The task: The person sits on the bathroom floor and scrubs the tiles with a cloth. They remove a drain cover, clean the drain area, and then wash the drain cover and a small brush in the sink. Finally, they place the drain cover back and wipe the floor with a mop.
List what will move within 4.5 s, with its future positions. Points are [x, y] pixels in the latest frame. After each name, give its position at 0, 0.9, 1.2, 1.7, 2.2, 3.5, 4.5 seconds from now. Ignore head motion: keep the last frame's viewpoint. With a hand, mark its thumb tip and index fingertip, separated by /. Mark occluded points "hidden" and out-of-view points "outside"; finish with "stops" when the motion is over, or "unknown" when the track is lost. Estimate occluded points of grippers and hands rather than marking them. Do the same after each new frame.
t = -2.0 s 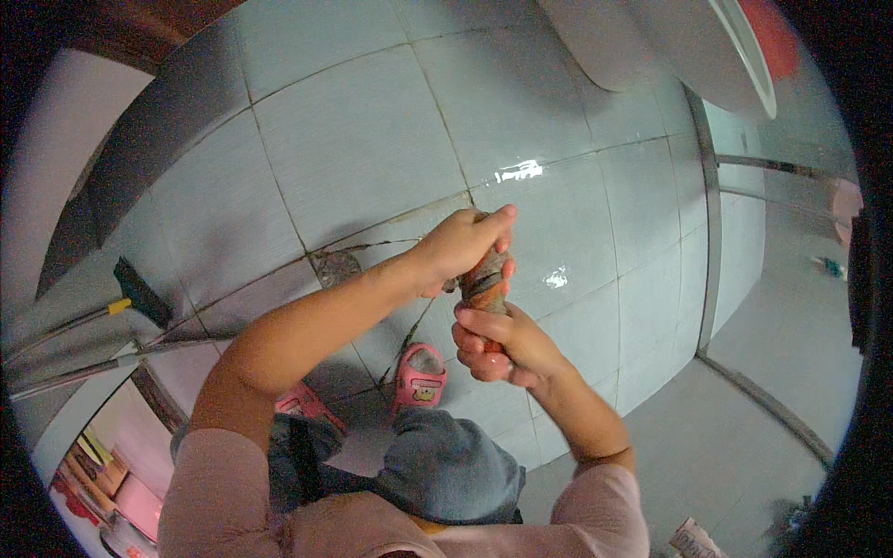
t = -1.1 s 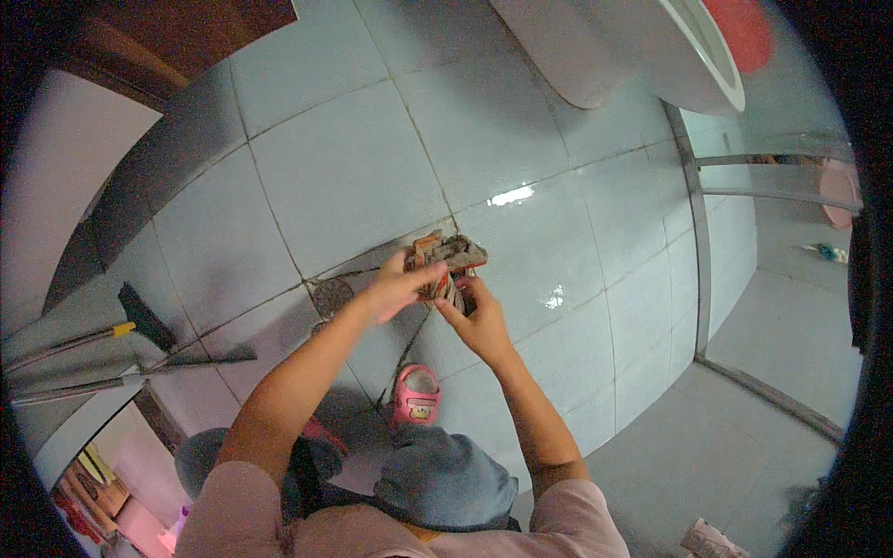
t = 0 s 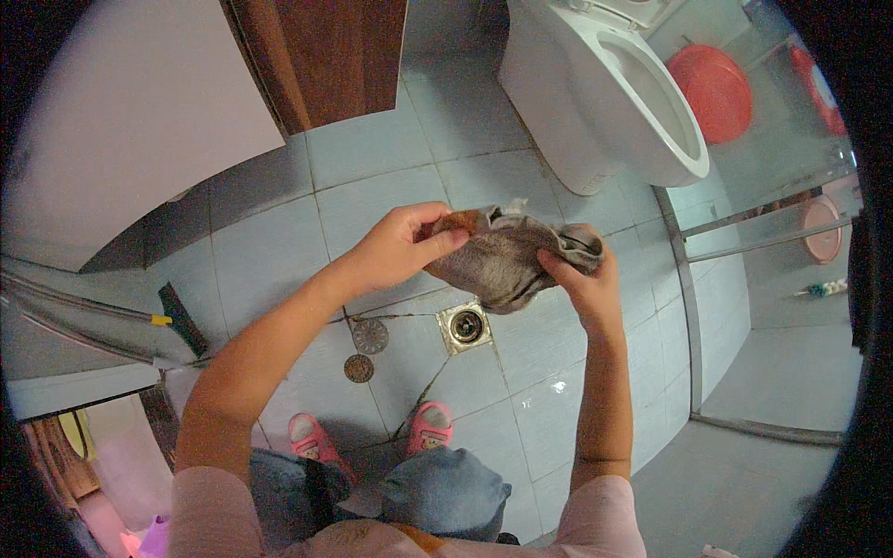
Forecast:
grey and orange cloth: [513, 258] [431, 274] [381, 268] [450, 227] [491, 234] [495, 245] [623, 308]
left hand: [462, 243]/[468, 241] [330, 304]/[334, 286] [274, 262]/[279, 253] [365, 203]/[369, 196] [417, 246]/[428, 240] [447, 223]/[450, 213] [375, 295]/[379, 284]
right hand: [540, 260]/[550, 229] [522, 228]/[524, 207] [504, 283]/[502, 274] [551, 248]/[550, 242] [557, 270]/[551, 261] [557, 262]/[553, 256] [616, 308]/[627, 302]

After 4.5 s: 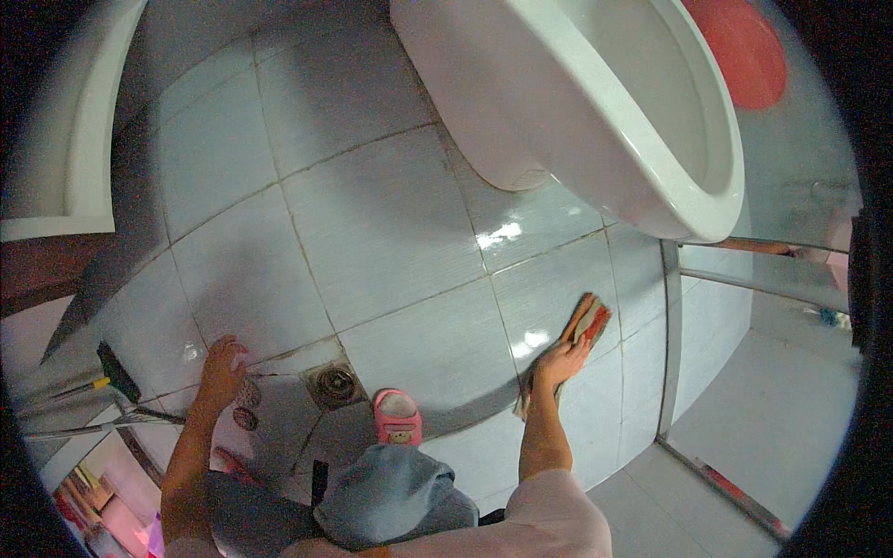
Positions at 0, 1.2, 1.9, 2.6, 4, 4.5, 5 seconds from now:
grey and orange cloth: [575, 339] [358, 169] [244, 142] [220, 103] [155, 108] [151, 110] [99, 193]
left hand: [239, 365]/[240, 350] [291, 255]/[239, 211] [328, 243]/[263, 209] [328, 256]/[270, 216] [162, 111]/[157, 107] [140, 132]/[133, 123] [103, 214]/[97, 201]
right hand: [566, 339]/[582, 331] [357, 181]/[356, 160] [263, 142]/[250, 132] [172, 124]/[167, 110] [321, 138]/[327, 111] stops

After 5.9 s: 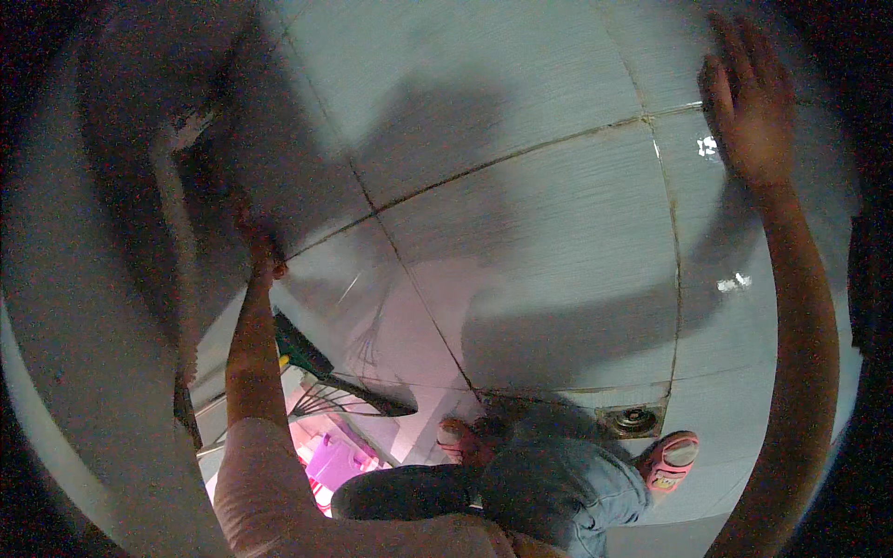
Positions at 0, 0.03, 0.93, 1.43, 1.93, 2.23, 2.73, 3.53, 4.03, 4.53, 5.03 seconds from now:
grey and orange cloth: [248, 223] [250, 222] [412, 176] [600, 323] [588, 138] [575, 36] [629, 347] [712, 306] [611, 361] [560, 249] [485, 263]
left hand: [272, 236]/[257, 218] [271, 235]/[255, 218] [449, 251]/[440, 209] [573, 363]/[589, 345] [508, 199]/[546, 153] [517, 107]/[519, 67] [557, 364]/[569, 352] [643, 327]/[667, 305] [527, 359]/[544, 337] [412, 438]/[409, 431] [358, 377]/[340, 370]
right hand: [728, 71]/[736, 31] [727, 70]/[735, 31] [715, 72]/[720, 30] [612, 364]/[600, 336] [690, 150]/[656, 108] [680, 72]/[652, 35] [680, 371]/[676, 354] [739, 342]/[755, 315] [700, 371]/[692, 347] [605, 264]/[594, 210] [479, 222]/[445, 183]

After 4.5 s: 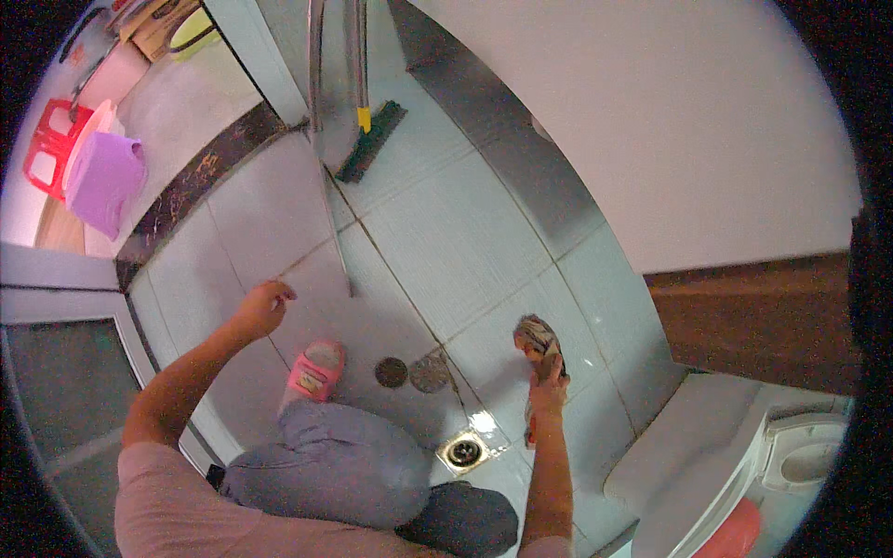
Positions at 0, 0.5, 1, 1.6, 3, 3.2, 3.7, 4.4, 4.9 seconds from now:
grey and orange cloth: [539, 352] [512, 314] [512, 293] [512, 302] stops
green floor brush with yellow-tipped handle: [359, 42] [359, 42] [359, 42] [359, 42] [680, 62] [698, 243] hidden hidden hidden
floor squeegee with grey-tipped metal handle: [315, 63] [315, 63] [326, 25] outside outside outside hidden hidden hidden
left hand: [287, 304]/[296, 296] [288, 198]/[287, 173] [352, 40]/[345, 4] [364, 2]/outside outside outside/[192, 29] unknown
right hand: [536, 376]/[565, 358] [537, 305]/[553, 282] [511, 292]/[534, 276] [478, 334]/[484, 319] outside [545, 142]/[547, 122] unknown

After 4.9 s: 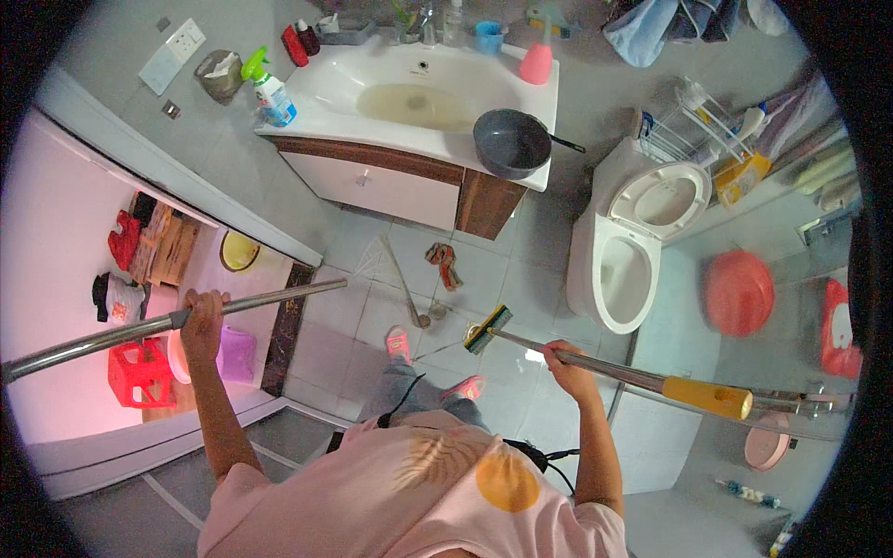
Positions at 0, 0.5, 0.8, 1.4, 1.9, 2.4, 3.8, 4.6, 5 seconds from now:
green floor brush with yellow-tipped handle: [600, 367] [490, 282] [386, 281] [249, 269] [177, 254] [140, 205] [125, 158] [152, 113] [173, 95]
floor squeegee with grey-tipped metal handle: [174, 321] [210, 323] [257, 254] [238, 269] [153, 260] [118, 217] [119, 161] [147, 114] [171, 94]
left hand: [201, 305]/[197, 309] [255, 297]/[256, 304] [288, 291]/[284, 288] [246, 319]/[243, 312] [193, 327]/[187, 321] [183, 363]/[182, 360] [177, 338]/[179, 337] [168, 351]/[171, 350] [134, 273]/[136, 272]
right hand: [546, 351]/[546, 350] [453, 318]/[462, 315] [348, 317]/[354, 307] [216, 321]/[211, 308] [160, 299]/[163, 294] [120, 247]/[125, 245] [116, 182]/[122, 180] [140, 124]/[147, 122] [164, 103]/[171, 100]

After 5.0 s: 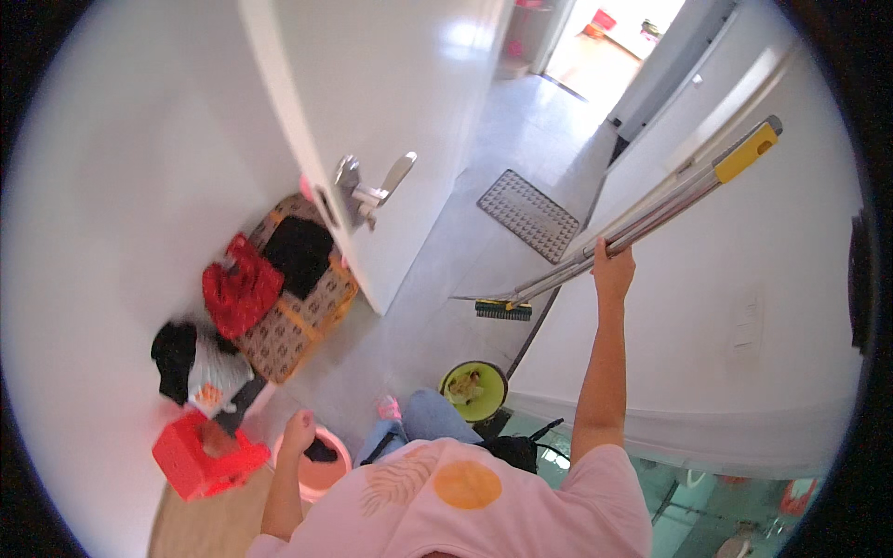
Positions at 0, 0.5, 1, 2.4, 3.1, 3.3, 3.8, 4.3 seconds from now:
green floor brush with yellow-tipped handle: [621, 243] [613, 184] [608, 139] [620, 182] [634, 181] [619, 177] stops
floor squeegee with grey-tipped metal handle: [614, 233] [614, 188] [613, 141] [624, 187] [639, 178] [609, 175] stops
left hand: [317, 419]/[317, 414] [584, 185]/[579, 151] [625, 131]/[623, 123] [628, 178]/[633, 172] [639, 173]/[648, 167] [639, 174]/[647, 166] [580, 206]/[581, 210] [667, 253]/[675, 281]
right hand: [601, 240]/[608, 243] [592, 185]/[597, 191] [595, 156]/[607, 153] [606, 229]/[608, 241] [602, 224]/[604, 234] [606, 224]/[606, 236] [617, 300]/[615, 319] [582, 330]/[585, 342]

